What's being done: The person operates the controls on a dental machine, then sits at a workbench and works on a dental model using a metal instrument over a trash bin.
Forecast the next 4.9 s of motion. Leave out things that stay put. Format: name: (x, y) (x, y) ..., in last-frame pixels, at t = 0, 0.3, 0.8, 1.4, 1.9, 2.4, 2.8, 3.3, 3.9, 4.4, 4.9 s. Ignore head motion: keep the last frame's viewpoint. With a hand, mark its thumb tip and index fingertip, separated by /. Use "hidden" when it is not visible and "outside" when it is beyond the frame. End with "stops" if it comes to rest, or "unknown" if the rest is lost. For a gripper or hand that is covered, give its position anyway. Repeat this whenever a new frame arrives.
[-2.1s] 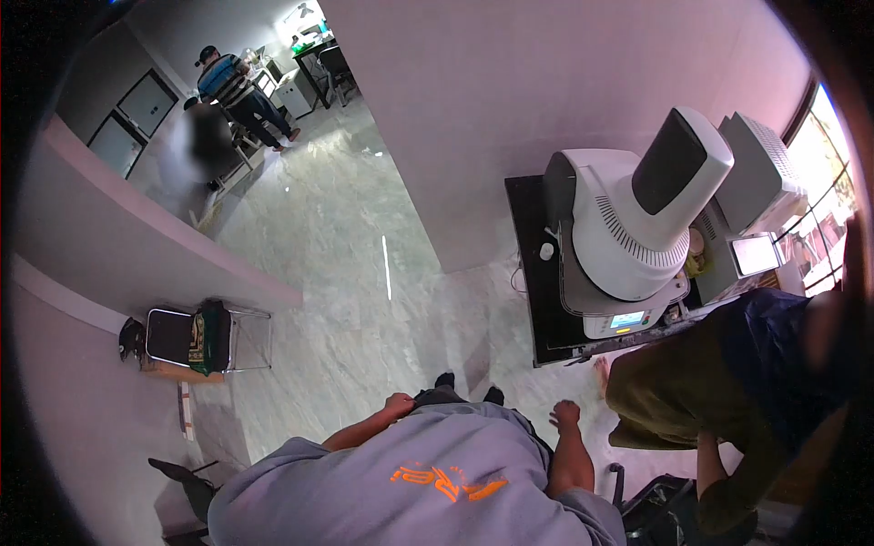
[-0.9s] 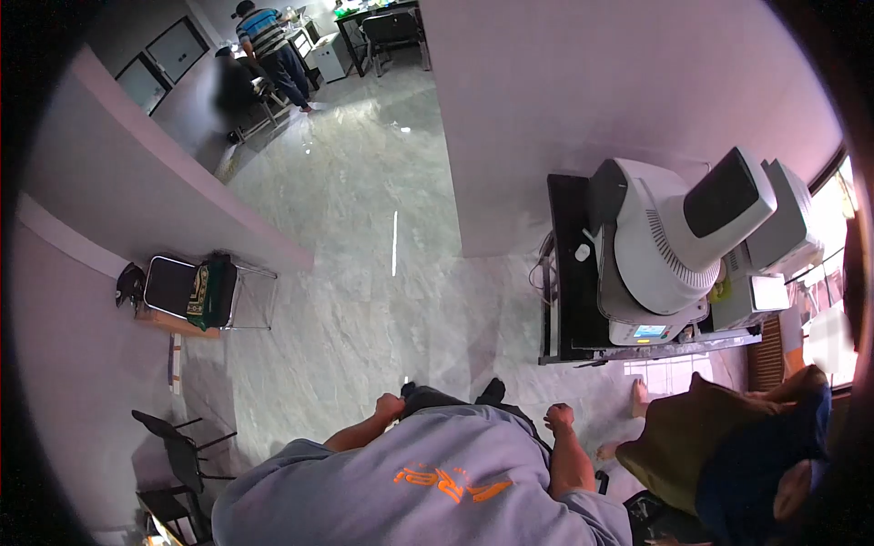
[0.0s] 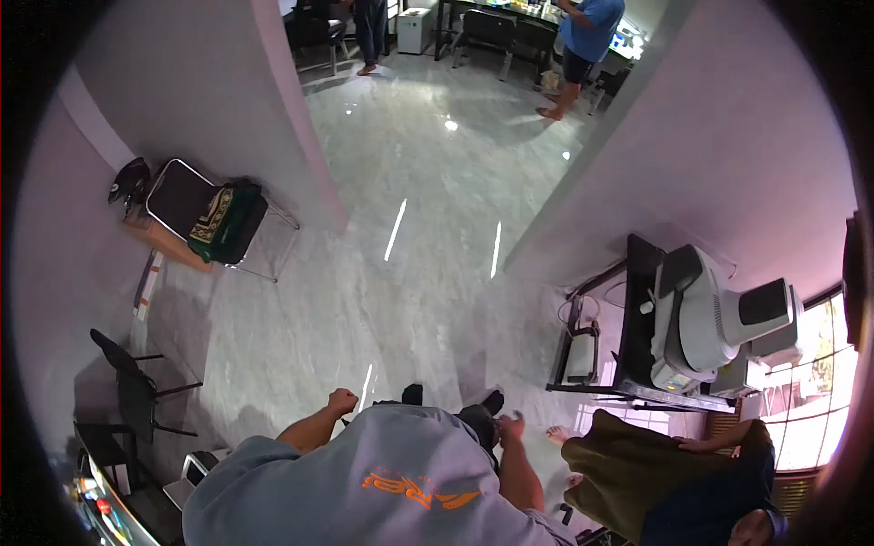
left hand: (355, 399)/(355, 402) (329, 390)/(329, 391) unknown
right hand: (500, 414)/(512, 409) (590, 354)/(602, 350) (451, 395)/(452, 391) (257, 261)/(257, 257) (143, 331)/(143, 329) (101, 382)/(101, 384) (92, 405)/(92, 409) (104, 446)/(106, 448) (95, 473)/(97, 475) (83, 450)/(83, 451) (90, 468)/(91, 468)

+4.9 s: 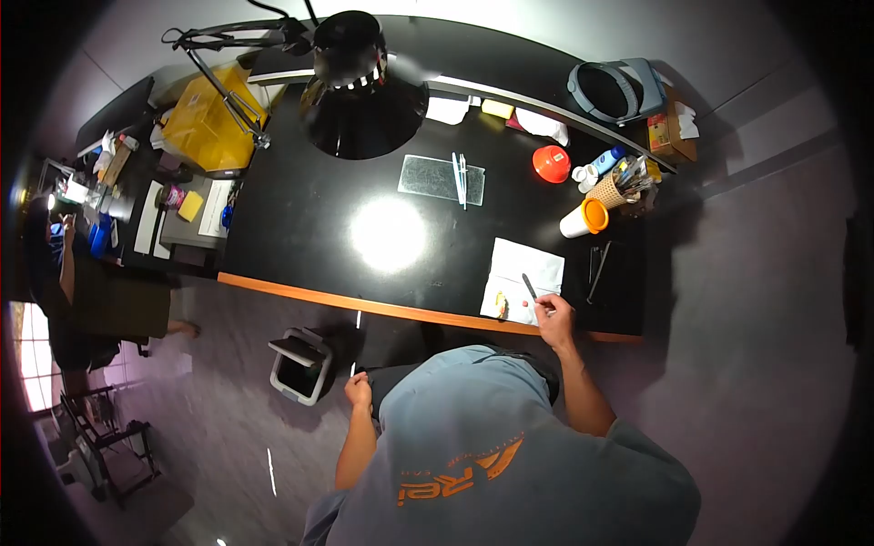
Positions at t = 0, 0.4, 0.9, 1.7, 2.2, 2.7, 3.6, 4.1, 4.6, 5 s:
yellow dental model: (501, 304) (502, 299) (502, 290) (465, 291) (452, 294) (452, 294) (452, 299) (418, 309) (418, 324) (420, 336)
left hand: (364, 375)/(365, 372) (360, 351)/(360, 345) (438, 319)/(439, 314) (463, 292)/(468, 293) (458, 291)/(463, 287) (460, 290)/(463, 281) (468, 298)/(462, 283) (434, 302)/(432, 295) (430, 318)/(427, 311) (437, 336)/(432, 324)
right hand: (541, 304)/(541, 303) (495, 307)/(511, 299) (499, 299)/(509, 295) (466, 300)/(465, 287) (472, 301)/(469, 287) (472, 296)/(472, 285) (471, 298)/(472, 282) (534, 292)/(537, 290) (536, 301)/(540, 293) (538, 306)/(540, 298)

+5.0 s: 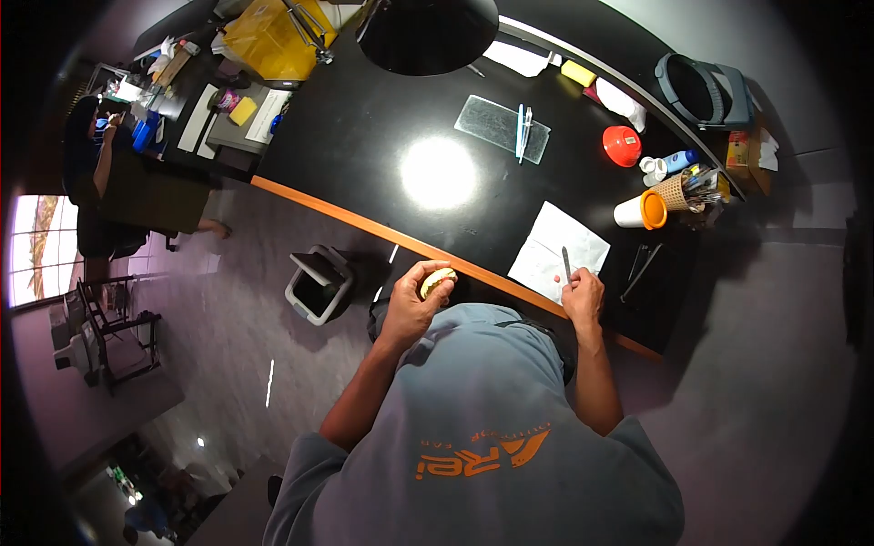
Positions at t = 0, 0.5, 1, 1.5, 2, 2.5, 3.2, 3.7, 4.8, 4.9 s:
yellow dental model: (437, 280) (431, 289) (432, 290) (433, 288) (410, 295) (329, 307) (248, 329) (268, 339) (361, 349) (374, 366)
metal scalpel: (568, 269) (568, 271) (571, 270) (578, 264) (546, 262) (454, 254) (313, 287) (285, 323) (391, 367) (405, 389)
left hand: (452, 283)/(451, 269) (442, 291)/(448, 275) (443, 291)/(450, 278) (445, 287)/(452, 275) (418, 292)/(421, 284) (338, 305)/(340, 297) (253, 329)/(252, 320) (271, 337)/(269, 332) (365, 350)/(362, 341) (380, 368)/(377, 357)
right hand: (570, 286)/(574, 279) (569, 282)/(575, 276) (579, 282)/(582, 277) (584, 272)/(589, 271) (565, 238)/(551, 249) (492, 214)/(476, 226) (353, 252)/(351, 258) (325, 302)/(332, 310) (411, 346)/(409, 342) (423, 367)/(421, 361)

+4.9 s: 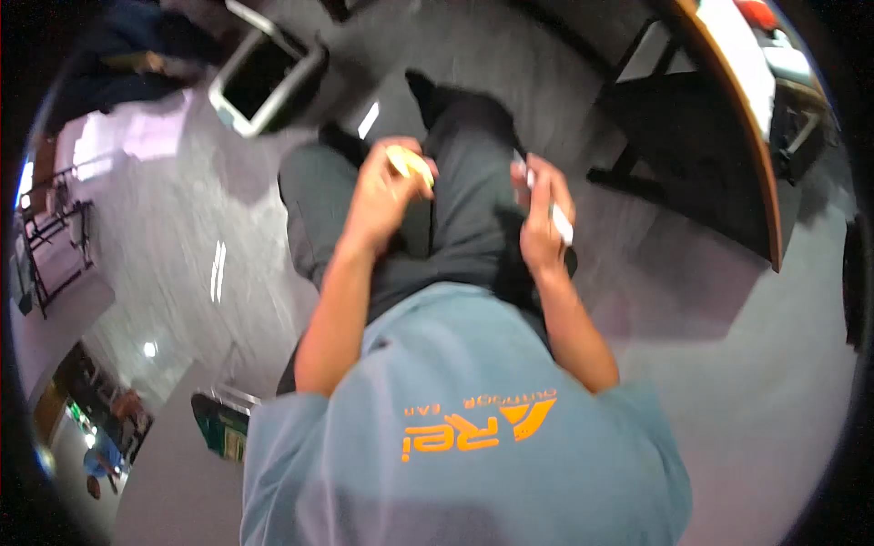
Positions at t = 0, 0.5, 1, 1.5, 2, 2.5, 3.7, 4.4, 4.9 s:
yellow dental model: (410, 164) (514, 249) (517, 254) (456, 226) (250, 106) (222, 88) (229, 75) stops
metal scalpel: (546, 203) (587, 274) (592, 262) (548, 234) (304, 86) (246, 74) (254, 58) stops
left hand: (425, 168)/(419, 146) (529, 275)/(533, 227) (535, 284)/(543, 233) (468, 232)/(471, 206) (259, 104)/(258, 96) (222, 85)/(221, 82) (233, 75)/(229, 69) (237, 72)/(233, 66) (238, 71)/(234, 65)
right hand: (541, 177)/(527, 169) (576, 247)/(576, 244) (586, 243)/(590, 235) (523, 208)/(526, 201) (286, 86)/(289, 84) (229, 78)/(234, 73) (243, 65)/(240, 59) stops

